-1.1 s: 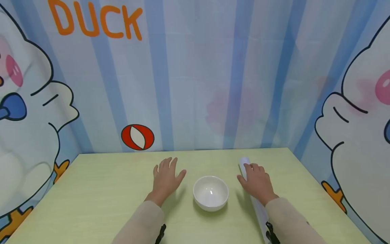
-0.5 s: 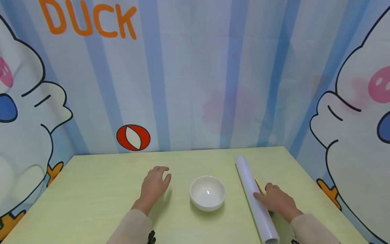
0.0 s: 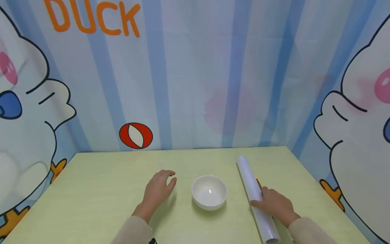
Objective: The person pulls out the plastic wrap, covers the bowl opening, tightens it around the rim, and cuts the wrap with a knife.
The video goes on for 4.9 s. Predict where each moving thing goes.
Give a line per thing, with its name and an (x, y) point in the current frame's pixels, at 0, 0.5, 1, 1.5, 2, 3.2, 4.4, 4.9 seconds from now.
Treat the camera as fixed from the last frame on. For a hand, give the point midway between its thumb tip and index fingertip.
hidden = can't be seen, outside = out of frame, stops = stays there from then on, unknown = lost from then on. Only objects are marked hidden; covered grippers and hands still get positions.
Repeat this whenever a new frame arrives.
roll of plastic wrap: (256, 197) (241, 189) (230, 181) (217, 175) (203, 175) stops
left hand: (177, 172) (177, 171) (178, 168) (181, 166) (183, 170) (174, 176) (174, 160) (178, 158)
right hand: (251, 191) (238, 189) (229, 181) (221, 177) (219, 174) (228, 175) (214, 168) (213, 167)

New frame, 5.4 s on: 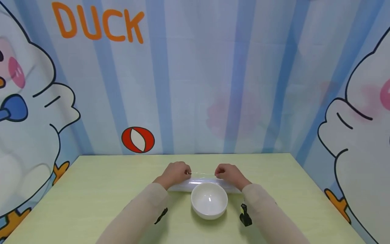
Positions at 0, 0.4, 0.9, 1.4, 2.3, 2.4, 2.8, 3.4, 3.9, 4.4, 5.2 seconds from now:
left hand: (191, 172) (187, 171) (186, 170) (186, 167) (184, 162) (184, 162) (183, 161) (183, 159) (183, 157) (182, 153) (182, 147)
right hand: (214, 171) (226, 174) (232, 173) (231, 172) (231, 166) (231, 166) (231, 165) (232, 161) (232, 159) (232, 157) (234, 151)

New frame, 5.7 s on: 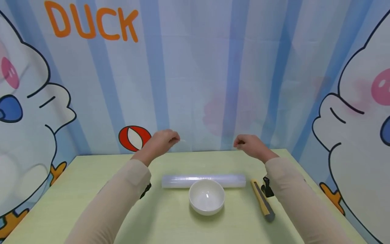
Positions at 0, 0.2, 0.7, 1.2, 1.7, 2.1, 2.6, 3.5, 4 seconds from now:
left hand: (180, 141) (179, 139) (179, 135) (179, 133) (178, 136) (177, 143) (175, 160) (174, 199) (175, 214)
right hand: (232, 145) (231, 143) (231, 139) (232, 137) (234, 141) (235, 148) (238, 161) (240, 193) (238, 207)

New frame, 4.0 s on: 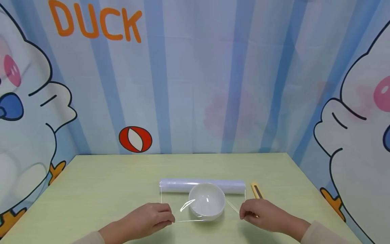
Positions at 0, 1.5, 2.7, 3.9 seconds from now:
left hand: (174, 216) (179, 207) (187, 200) (201, 200)
right hand: (238, 211) (230, 212) (222, 203) (218, 201)

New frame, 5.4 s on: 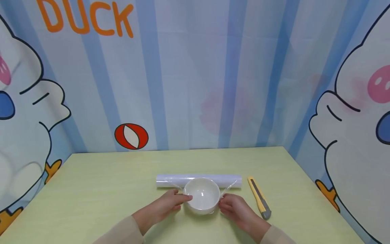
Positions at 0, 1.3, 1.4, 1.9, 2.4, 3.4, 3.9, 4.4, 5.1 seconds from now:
roll of plastic wrap: (199, 178) (199, 178) (199, 178) (199, 178) (199, 177) (201, 176) (204, 177) (209, 182) (211, 185)
white bowl: (202, 196) (201, 194) (201, 194) (200, 194) (200, 194) (198, 192) (196, 191) (194, 191) (194, 188)
left hand: (187, 188) (194, 192) (194, 192) (193, 192) (193, 193) (192, 191) (188, 187) (183, 184) (182, 179)
right hand: (217, 194) (208, 191) (209, 192) (218, 194) (230, 175) (224, 177) (227, 184) (227, 191) (223, 200)

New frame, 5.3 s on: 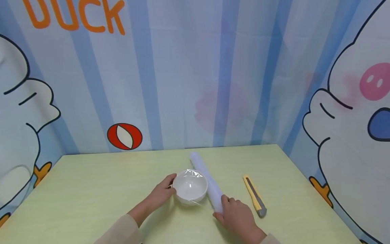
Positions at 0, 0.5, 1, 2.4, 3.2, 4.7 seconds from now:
roll of plastic wrap: (209, 185) (214, 191) (214, 193) (214, 193) (219, 195) (221, 196)
left hand: (177, 178) (179, 174) (186, 180) (186, 179) (185, 180) (183, 181)
right hand: (217, 203) (215, 216) (213, 219) (215, 185) (218, 183) (221, 186)

